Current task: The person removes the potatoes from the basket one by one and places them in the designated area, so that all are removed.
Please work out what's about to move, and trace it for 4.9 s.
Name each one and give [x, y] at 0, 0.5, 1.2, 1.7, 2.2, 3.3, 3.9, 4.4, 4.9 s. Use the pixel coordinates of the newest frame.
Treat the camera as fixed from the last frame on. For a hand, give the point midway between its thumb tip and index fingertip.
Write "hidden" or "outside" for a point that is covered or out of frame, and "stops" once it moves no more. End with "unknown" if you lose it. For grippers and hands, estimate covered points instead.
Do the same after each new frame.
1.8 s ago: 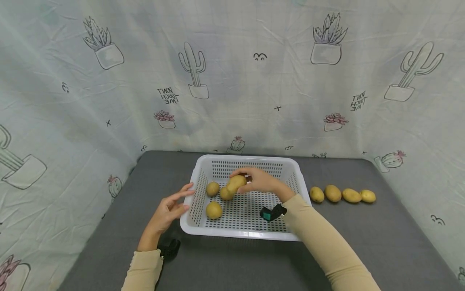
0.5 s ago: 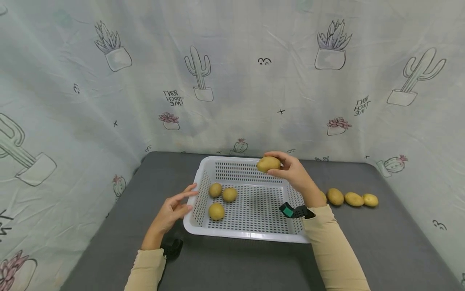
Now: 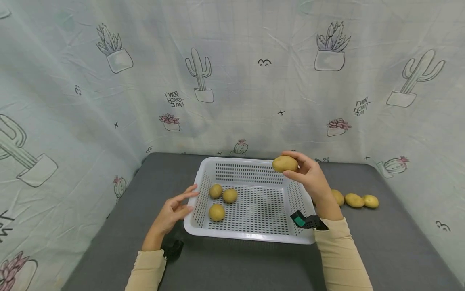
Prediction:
long oval yellow potato: [286, 165] [325, 180] [338, 206] [329, 211] [325, 216] stops
right hand: [282, 163] [324, 178] [336, 204] [327, 209] [322, 214] [327, 214] [335, 207] [327, 194] [286, 173]

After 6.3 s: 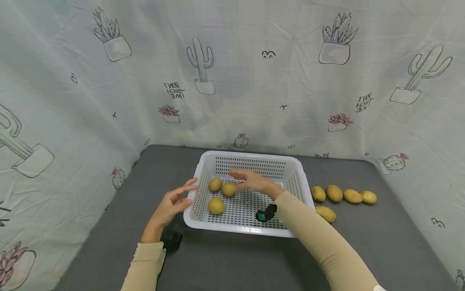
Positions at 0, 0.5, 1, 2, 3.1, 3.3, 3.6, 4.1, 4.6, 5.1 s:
plump yellow potato: [229, 190] [230, 190] [229, 190] [236, 167] [272, 155] [283, 158] [300, 169] [335, 187] [347, 199] [350, 210]
right hand: [228, 180] [225, 189] [225, 191] [232, 168] [269, 155] [281, 159] [299, 169] [336, 187] [346, 197] [349, 207]

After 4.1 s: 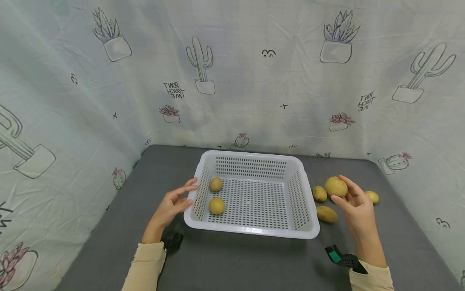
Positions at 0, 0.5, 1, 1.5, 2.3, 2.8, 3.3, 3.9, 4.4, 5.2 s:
plump yellow potato: [336, 188] [349, 199] [352, 210] [346, 212] stops
right hand: [337, 187] [348, 197] [350, 207] [345, 210] [347, 210] [354, 208] [356, 201] [343, 196] [320, 183] [256, 150]

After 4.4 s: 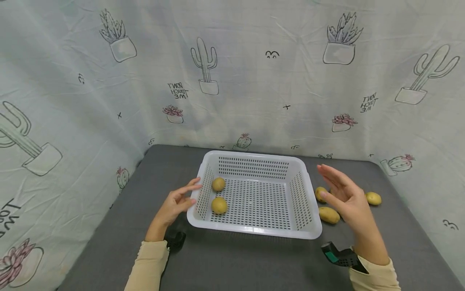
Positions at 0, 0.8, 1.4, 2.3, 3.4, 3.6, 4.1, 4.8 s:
round brownish potato: [219, 185] [219, 185] [219, 185] [219, 185] [219, 185] [221, 182] [223, 168] [237, 156]
right hand: [322, 182] [259, 150] [228, 151] [218, 179] [214, 185] [215, 181] [217, 169] [230, 157]

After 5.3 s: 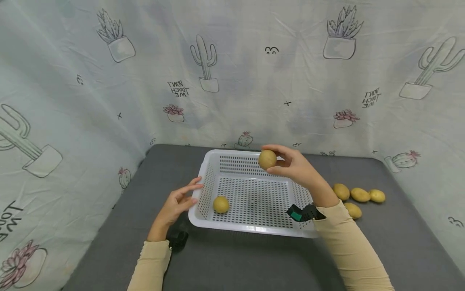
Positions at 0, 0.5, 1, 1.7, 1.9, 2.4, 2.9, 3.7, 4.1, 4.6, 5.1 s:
round brownish potato: [267, 160] [323, 170] [370, 199] [371, 211] stops
right hand: [263, 159] [321, 169] [369, 196] [372, 210] [371, 210] [372, 209] [378, 210] [349, 179] [306, 164] [247, 158] [223, 172]

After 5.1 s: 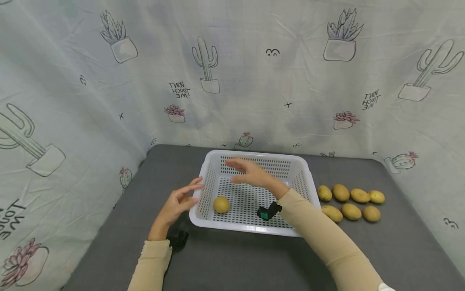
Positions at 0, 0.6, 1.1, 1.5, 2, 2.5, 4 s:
round golden potato: [221, 205] [221, 205] [221, 204] [221, 204] [222, 203] [225, 192] [282, 153]
right hand: [224, 172] [218, 198] [217, 203] [217, 207] [218, 206] [221, 193] [280, 154]

